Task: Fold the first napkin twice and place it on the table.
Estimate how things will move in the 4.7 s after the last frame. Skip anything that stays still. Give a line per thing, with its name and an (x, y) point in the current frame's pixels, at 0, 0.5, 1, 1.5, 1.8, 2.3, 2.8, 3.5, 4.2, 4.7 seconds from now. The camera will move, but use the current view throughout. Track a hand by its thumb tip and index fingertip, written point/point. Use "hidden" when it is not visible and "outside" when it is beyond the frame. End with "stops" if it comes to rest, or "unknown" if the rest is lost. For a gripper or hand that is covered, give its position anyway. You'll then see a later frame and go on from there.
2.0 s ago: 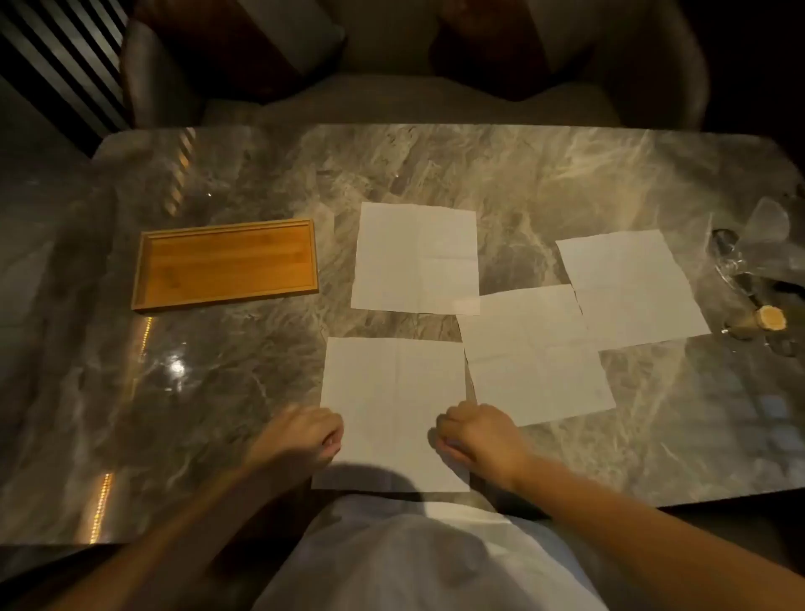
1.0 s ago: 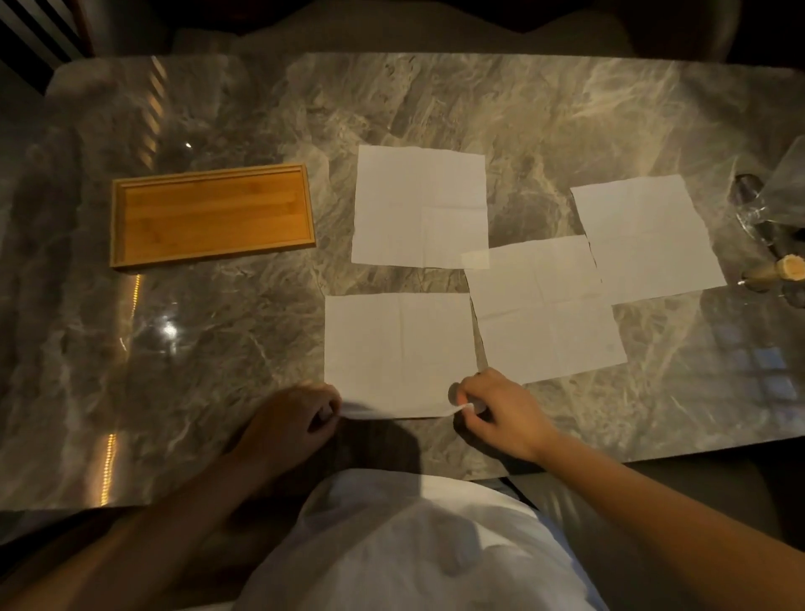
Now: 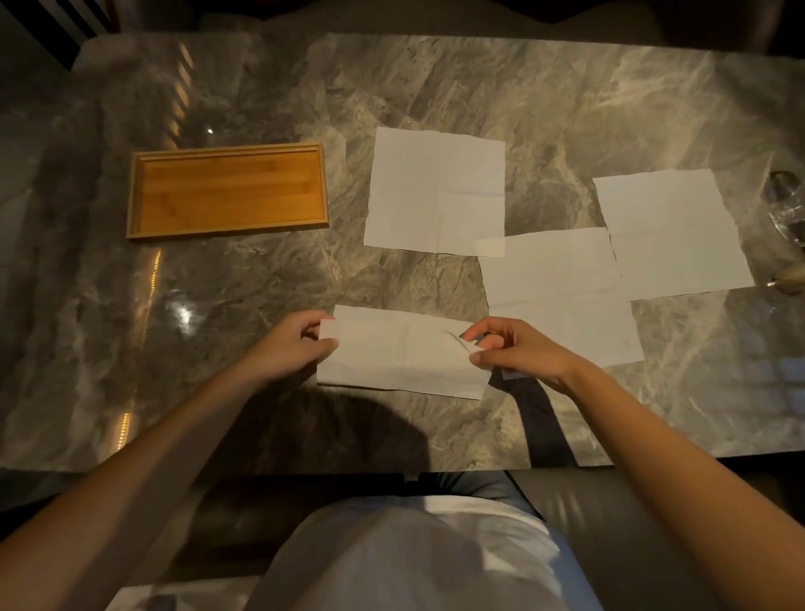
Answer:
white paper napkin: (402, 354) (407, 351) (407, 349) (409, 343) (410, 340) (402, 342) (399, 342) (393, 330) (392, 310) (395, 307)
left hand: (338, 338)/(347, 326) (341, 328)/(341, 313) (360, 356)/(353, 322) (352, 355)/(353, 311) (362, 378)/(369, 336) (334, 315)/(342, 297) (357, 349)/(361, 318) (366, 377)/(377, 347) (359, 340)/(367, 340) (363, 329)/(358, 323)
right hand: (470, 357)/(464, 345) (471, 346)/(474, 331) (450, 379)/(461, 322) (455, 379)/(462, 319) (453, 381)/(461, 320) (445, 357)/(453, 364) (423, 380)/(418, 318) (420, 369)/(418, 362) (442, 345)/(428, 323) (427, 329)/(435, 343)

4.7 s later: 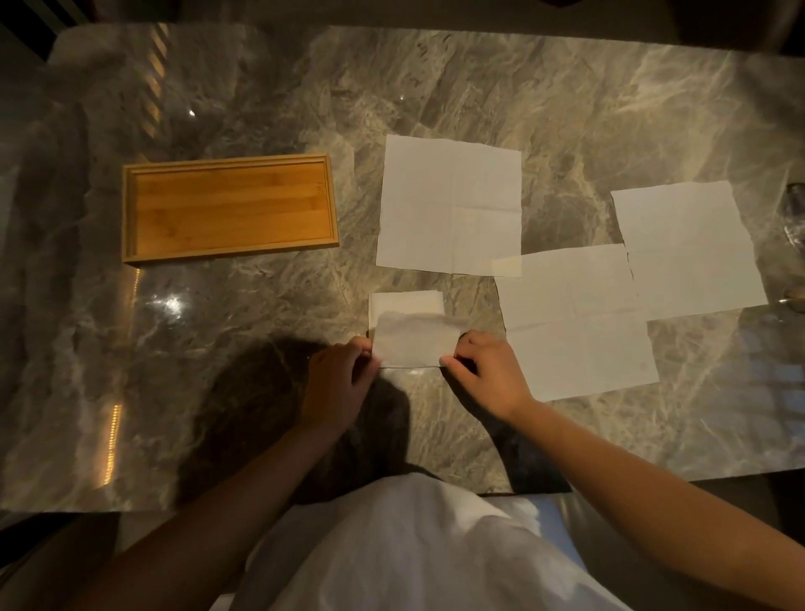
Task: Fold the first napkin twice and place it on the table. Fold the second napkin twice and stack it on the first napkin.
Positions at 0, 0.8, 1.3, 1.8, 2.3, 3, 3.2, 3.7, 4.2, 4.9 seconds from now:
white paper napkin: (410, 331) (403, 336) (407, 338) (407, 336) (411, 335) (409, 335) (409, 335) (390, 340) stops
left hand: (379, 357)/(373, 349) (378, 362)/(360, 336) (379, 367)/(366, 328) (376, 367)/(372, 318) (378, 365)/(381, 317) (387, 366)/(370, 303) (386, 367)/(370, 303) (390, 372)/(372, 308) (386, 309)/(381, 285) (400, 265)/(393, 238)
right hand: (444, 356)/(452, 368) (441, 354)/(447, 368) (444, 359)/(448, 371) (444, 358)/(450, 369) (437, 350)/(440, 331) (437, 362)/(441, 299) (437, 365)/(439, 299) (422, 371)/(422, 303) (458, 316)/(459, 289) (502, 269)/(500, 256)

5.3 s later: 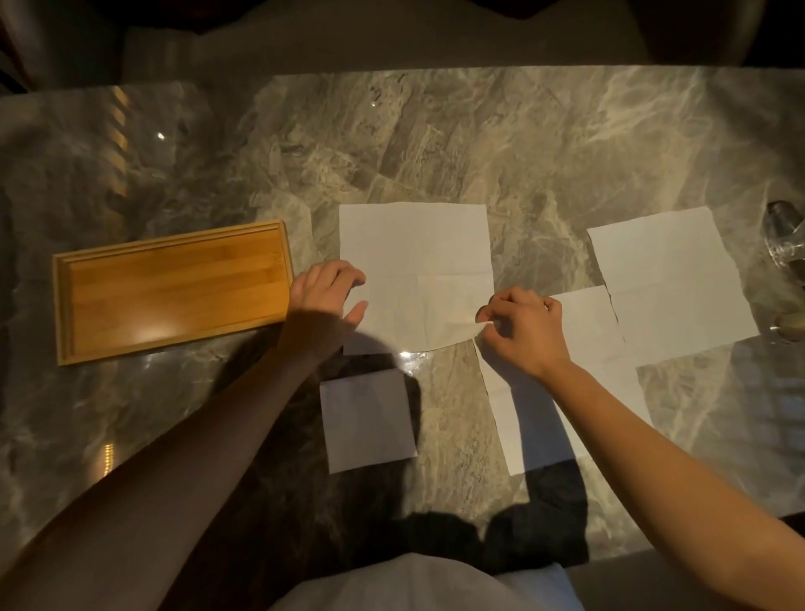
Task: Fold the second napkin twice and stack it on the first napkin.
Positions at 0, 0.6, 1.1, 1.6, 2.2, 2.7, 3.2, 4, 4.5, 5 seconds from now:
white paper napkin: (416, 276) (418, 273) (415, 285) (415, 299) (419, 285) (421, 278) (421, 287) (421, 288) (422, 290) (409, 289)
white paper napkin: (579, 359) (579, 359) (579, 359) (579, 359) (579, 359) (579, 359) (579, 359) (579, 359) (579, 359) (557, 396)
left hand: (366, 298)/(358, 280) (352, 329)/(364, 290) (362, 318)/(362, 304) (356, 312)/(356, 300) (353, 314)/(348, 301) (354, 299)/(344, 272) (357, 303)/(347, 269) (376, 311)/(359, 269) (367, 302)/(363, 264) (400, 319)/(386, 297)
right hand: (488, 325)/(478, 323) (495, 302)/(489, 307) (492, 323)/(487, 272) (484, 309)/(467, 295) (485, 309)/(485, 310) (487, 307)/(494, 317) (485, 319)/(494, 314) (463, 315)/(476, 273) (473, 335)/(477, 288) (510, 331)/(517, 299)

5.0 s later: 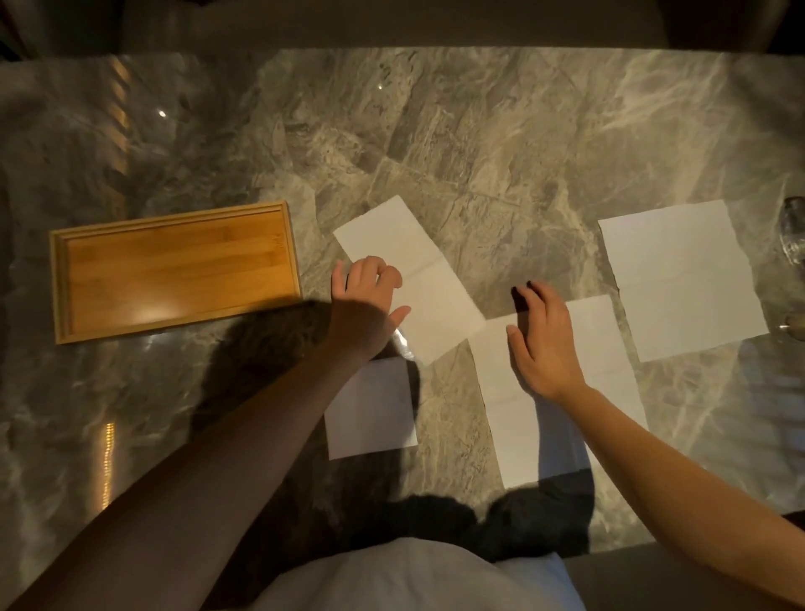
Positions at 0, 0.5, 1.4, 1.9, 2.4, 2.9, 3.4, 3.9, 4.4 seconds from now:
white paper napkin: (414, 277) (429, 295) (427, 297) (421, 272) (415, 274) (420, 283) (416, 277) (378, 349) (368, 401)
white paper napkin: (560, 389) (580, 380) stops
left hand: (404, 308)/(391, 285) (398, 317)/(402, 282) (396, 304)/(394, 290) (383, 261)/(393, 260) (379, 311)/(384, 301) (390, 293)/(381, 266) (384, 269)/(389, 281) (348, 350)/(349, 339) (334, 410)/(325, 397)
right hand: (515, 323)/(523, 290) (457, 307)/(458, 279) (455, 305)/(454, 294) (464, 265)/(460, 266) (435, 318)/(441, 303) (452, 290)/(465, 271) (447, 282)/(448, 257) (414, 347)/(413, 339) (407, 396)/(407, 390)

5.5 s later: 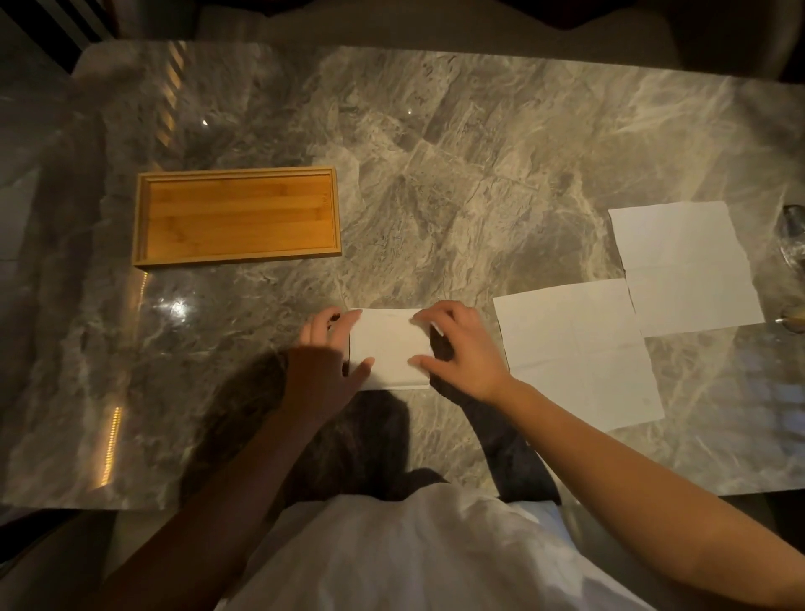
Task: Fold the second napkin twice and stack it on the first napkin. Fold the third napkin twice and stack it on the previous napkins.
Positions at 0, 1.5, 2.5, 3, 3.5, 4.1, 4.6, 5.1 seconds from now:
white paper napkin: (577, 353) (577, 353) (561, 353) (558, 351) (561, 350) (563, 348) (555, 351) (556, 356)
left hand: (371, 355)/(353, 312) (463, 367)/(460, 358) (546, 439)/(545, 408) (547, 457)/(544, 383) (520, 384)/(532, 362) (522, 362)/(527, 357) (519, 374)/(510, 356) (513, 385)/(506, 350)
right hand: (413, 358)/(417, 320) (481, 361)/(475, 349) (655, 401)/(647, 389) (645, 385)/(641, 386) (654, 394)/(650, 390) (693, 316)/(668, 358) (637, 376)/(637, 354) (636, 390)/(636, 345)

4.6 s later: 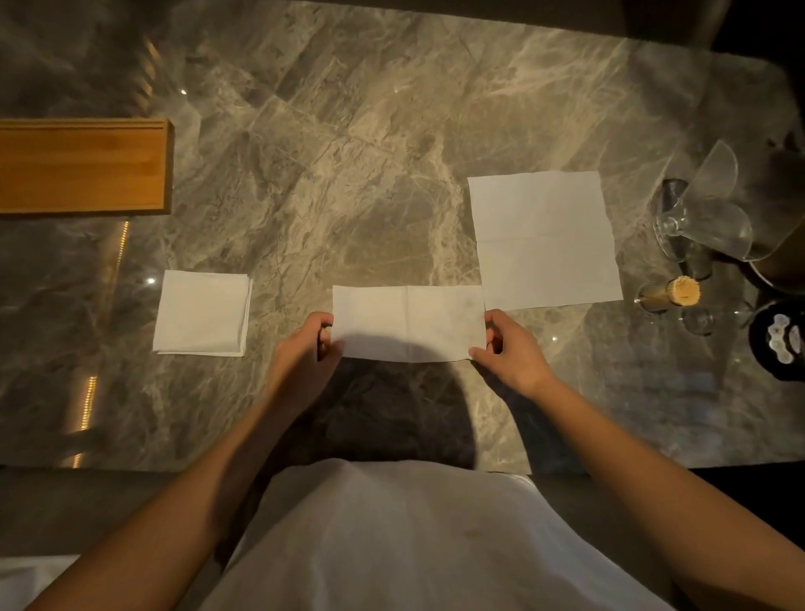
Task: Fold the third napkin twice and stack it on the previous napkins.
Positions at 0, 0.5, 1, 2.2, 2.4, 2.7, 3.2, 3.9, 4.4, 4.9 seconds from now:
left hand: (340, 342)/(334, 324) (338, 353)/(334, 318) (360, 350)/(355, 305) (377, 353)/(389, 337) (369, 371)/(385, 353) (374, 372)/(384, 352) (383, 346)/(381, 345) (376, 326)/(371, 329) (375, 319)/(373, 325) (379, 332)/(375, 305)
right hand: (470, 350)/(476, 327) (470, 364)/(478, 319) (453, 346)/(461, 299) (436, 402)/(431, 368) (437, 399)/(433, 372) (439, 374)/(435, 366) (445, 356)/(433, 334) (441, 338)/(460, 355) (438, 339)/(463, 353) (443, 332)/(459, 344)

